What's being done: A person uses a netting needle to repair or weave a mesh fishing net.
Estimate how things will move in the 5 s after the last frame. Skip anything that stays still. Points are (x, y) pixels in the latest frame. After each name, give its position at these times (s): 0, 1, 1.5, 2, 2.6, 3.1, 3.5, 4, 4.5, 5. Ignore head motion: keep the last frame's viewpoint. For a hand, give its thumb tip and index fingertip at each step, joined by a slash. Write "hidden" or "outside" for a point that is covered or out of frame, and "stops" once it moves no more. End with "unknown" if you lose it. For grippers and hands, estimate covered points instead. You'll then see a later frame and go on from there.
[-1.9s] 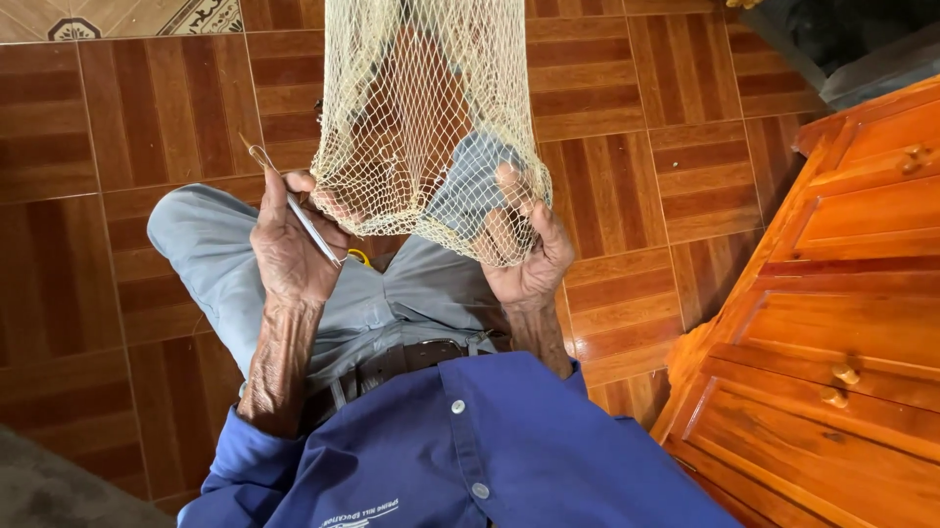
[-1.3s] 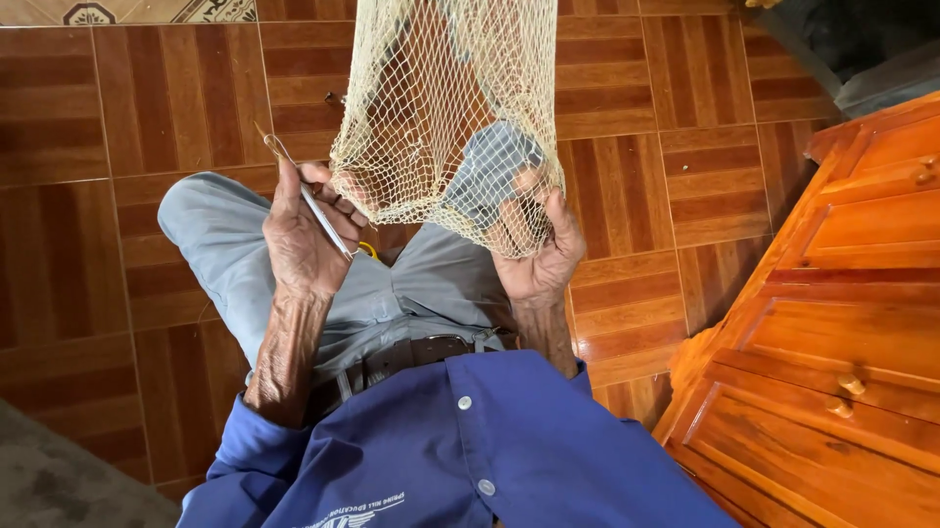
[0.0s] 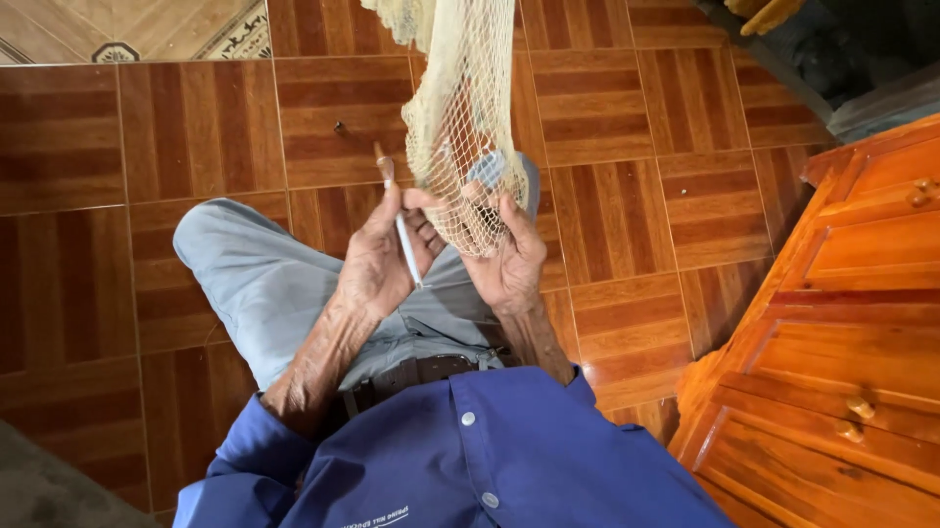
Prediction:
cream mesh fishing net: (463, 117) (444, 119) (439, 133) (458, 134) (481, 131) (434, 136) (424, 138) (457, 146) (460, 155) (463, 156)
netting needle with white thread: (399, 217) (315, 222) (301, 215) (318, 214) (390, 220) (349, 215) (310, 224) (319, 216) (322, 210) (327, 210)
left hand: (386, 182)/(436, 196) (293, 196)/(339, 215) (278, 187)/(317, 205) (295, 189)/(338, 205) (383, 187)/(423, 211) (332, 194)/(364, 205) (298, 205)/(340, 224) (307, 194)/(351, 210) (302, 195)/(345, 208) (308, 183)/(354, 199)
right hand: (508, 180)/(492, 175) (559, 146)/(528, 119) (563, 193)/(539, 165) (564, 191)/(542, 168) (524, 182)/(504, 158) (516, 183)/(487, 151) (543, 125)/(502, 104) (557, 198)/(538, 173) (540, 202)/(525, 182) (540, 205)/(524, 187)

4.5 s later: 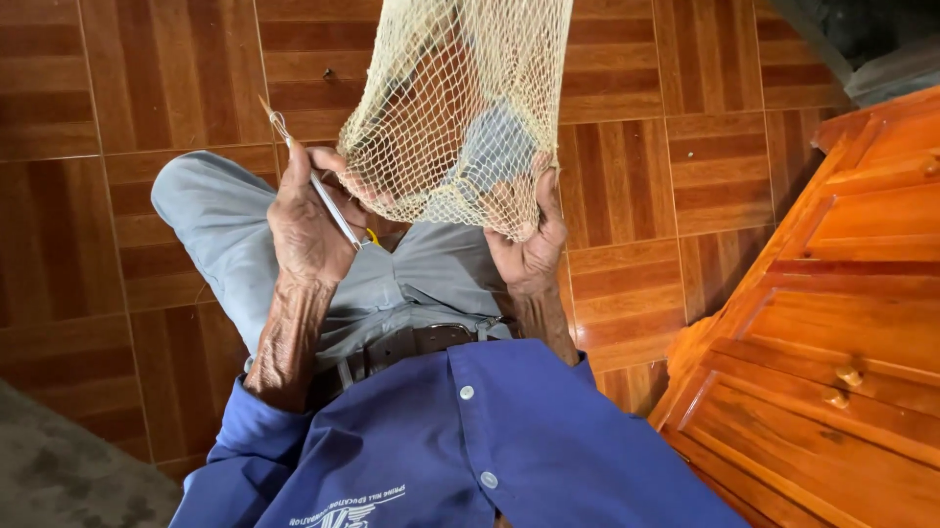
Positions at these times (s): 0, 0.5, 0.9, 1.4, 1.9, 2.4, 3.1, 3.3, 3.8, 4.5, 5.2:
cream mesh fishing net: (463, 114) (466, 115) (484, 96) (438, 75) (422, 97) (467, 94) (461, 90) (460, 82) (451, 78) (490, 90) (440, 104)
netting needle with white thread: (310, 173) (315, 173) (358, 181) (362, 157) (333, 205) (310, 171) (316, 168) (321, 166) (320, 166) (388, 176) (332, 202)
left hand: (287, 155)/(335, 171) (293, 142)/(345, 162) (350, 148)/(394, 177) (349, 130)/(397, 146) (326, 195)/(366, 219) (290, 141)/(341, 155) (297, 141)/(340, 158) (303, 140)/(347, 159) (300, 144)/(345, 159) (379, 148)/(423, 171) (320, 179)/(364, 208)
right hand: (549, 169)/(533, 146) (547, 172)/(531, 151) (534, 159)/(516, 133) (494, 156)/(478, 128) (527, 77)/(488, 71) (592, 159)/(565, 123) (573, 159)/(550, 132) (565, 161)/(542, 133) (547, 160)/(526, 132) (531, 151)/(509, 128) (541, 95)/(498, 68)

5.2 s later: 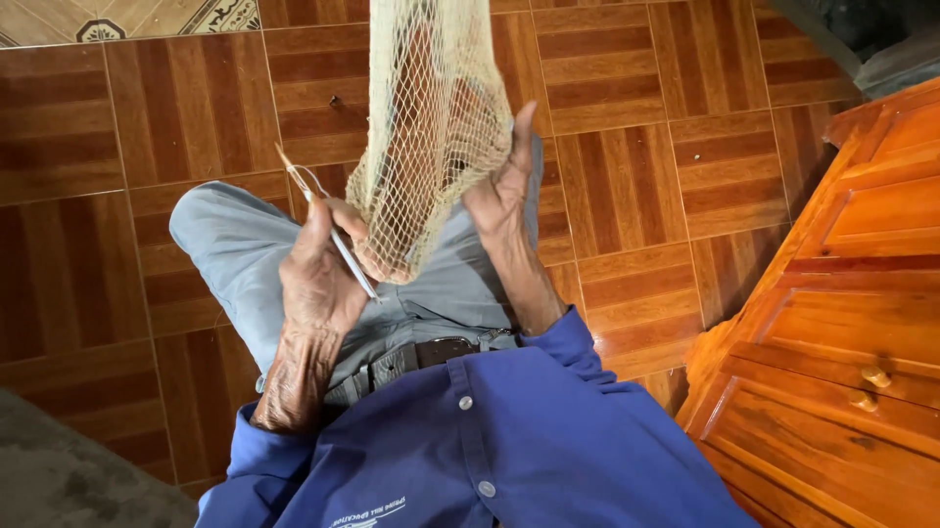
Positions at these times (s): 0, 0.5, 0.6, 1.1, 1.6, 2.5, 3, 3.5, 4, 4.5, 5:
cream mesh fishing net: (429, 125) (445, 121) (444, 121) (445, 127) (456, 114) (417, 106) (428, 101) (440, 96) (432, 99) (471, 99) (458, 104)
netting needle with white thread: (327, 223) (296, 199) (296, 199) (297, 196) (319, 193) (309, 213) (278, 190) (295, 194) (292, 189) (354, 194) (364, 184)
left hand: (316, 202)/(358, 227) (278, 176)/(323, 193) (276, 179)/(323, 192) (272, 169)/(323, 180) (307, 162)/(357, 191) (300, 195)/(329, 227) (256, 167)/(299, 183) (272, 168)/(315, 189) (267, 166)/(308, 178) (341, 163)/(387, 185) (349, 156)/(382, 169)
right hand: (529, 109)/(486, 86) (581, 180)/(562, 151) (581, 173)/(560, 142) (571, 176)/(547, 147) (556, 169)/(533, 141) (534, 108)/(495, 82) (591, 170)/(573, 158) (600, 168)/(544, 133) (560, 168)/(523, 142) (543, 169)/(522, 143) (546, 183)/(530, 158)

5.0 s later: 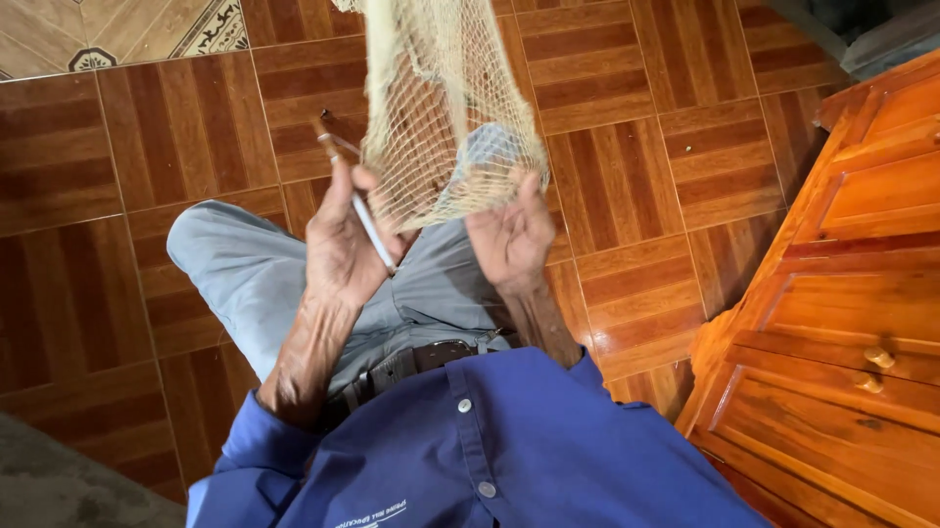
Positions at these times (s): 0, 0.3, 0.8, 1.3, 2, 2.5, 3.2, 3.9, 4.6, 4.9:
cream mesh fishing net: (444, 114) (407, 118) (419, 125) (431, 117) (424, 111) (387, 123) (439, 165) (459, 163) (409, 154) (394, 169)
netting needle with white thread: (355, 198) (301, 221) (278, 205) (306, 203) (363, 214) (321, 248) (304, 240) (347, 232) (339, 262) (315, 278)
left hand: (339, 172)/(372, 182) (279, 196)/(326, 212) (256, 185)/(305, 198) (281, 179)/(330, 186) (349, 185)/(401, 186) (307, 224)/(357, 231) (278, 204)/(334, 216) (338, 207)/(384, 219) (329, 249)/(381, 260) (314, 262)/(359, 279)
right hand: (535, 186)/(518, 162) (543, 121)/(518, 99) (546, 166)/(515, 142) (539, 193)/(515, 163) (485, 175)/(455, 154) (495, 99)/(450, 85) (567, 180)/(541, 166) (540, 191)/(501, 187) (515, 142)/(457, 119) (470, 115)/(433, 76)

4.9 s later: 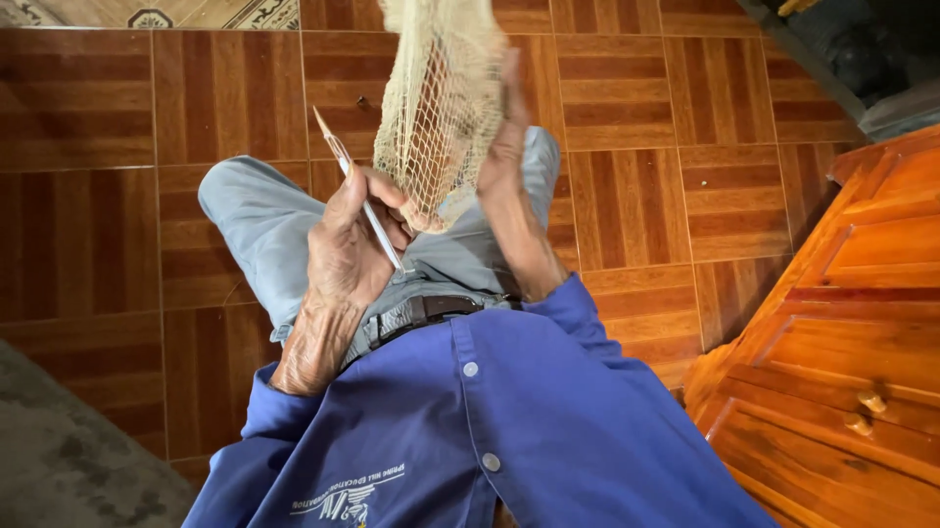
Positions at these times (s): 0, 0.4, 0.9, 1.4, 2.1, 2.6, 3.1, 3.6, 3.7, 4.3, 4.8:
cream mesh fishing net: (441, 110) (479, 130) (487, 126) (465, 131) (473, 133) (476, 131) (512, 130) (512, 124) (510, 121) (509, 128) (506, 128)
netting needle with white thread: (357, 189) (358, 179) (362, 178) (380, 176) (391, 180) (399, 184) (424, 191) (441, 179) (455, 171) (471, 211) (462, 197)
left hand: (359, 174)/(396, 200) (352, 158)/(394, 187) (356, 152)/(395, 181) (376, 147)/(415, 176) (392, 153)/(431, 181) (405, 159)/(439, 186) (425, 178)/(457, 195) (449, 173)/(470, 187) (467, 167)/(485, 179) (447, 235)/(491, 190) (351, 322)/(462, 197)
right hand: (516, 74)/(484, 42) (574, 144)/(546, 120) (542, 169)/(559, 131) (518, 209)/(513, 165) (505, 189)/(506, 150) (501, 196)/(510, 195) (511, 193)/(522, 197) (519, 183)/(522, 176) (517, 179)/(516, 164) (516, 197)/(533, 153) (527, 194)/(521, 187)

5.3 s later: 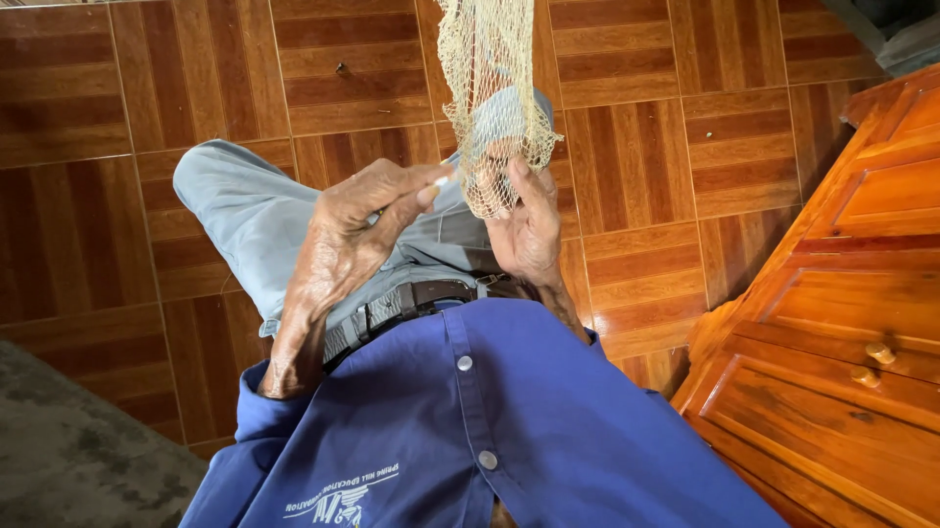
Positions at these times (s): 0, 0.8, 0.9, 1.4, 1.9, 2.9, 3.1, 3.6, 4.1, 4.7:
netting needle with white thread: (438, 183) (445, 176) (446, 178) (443, 175) (449, 171) (453, 169) (447, 170) (456, 170) stops
left hand: (411, 218)/(442, 171) (443, 183)/(457, 160) (446, 184)/(458, 158) (443, 185)/(449, 154) (453, 182)/(457, 153) (452, 176)/(457, 151) (446, 179)/(452, 156) (456, 175)/(463, 154) (454, 176)/(461, 156) (463, 177)/(469, 157)
right hand: (517, 167)/(503, 156) (514, 162)/(519, 176) (513, 162)/(521, 176) (517, 159)/(518, 161) (516, 150)/(514, 149) (519, 157)/(516, 147) (517, 162)/(518, 161) (516, 157)/(519, 154) (520, 157)/(523, 140) (518, 154)/(520, 134)

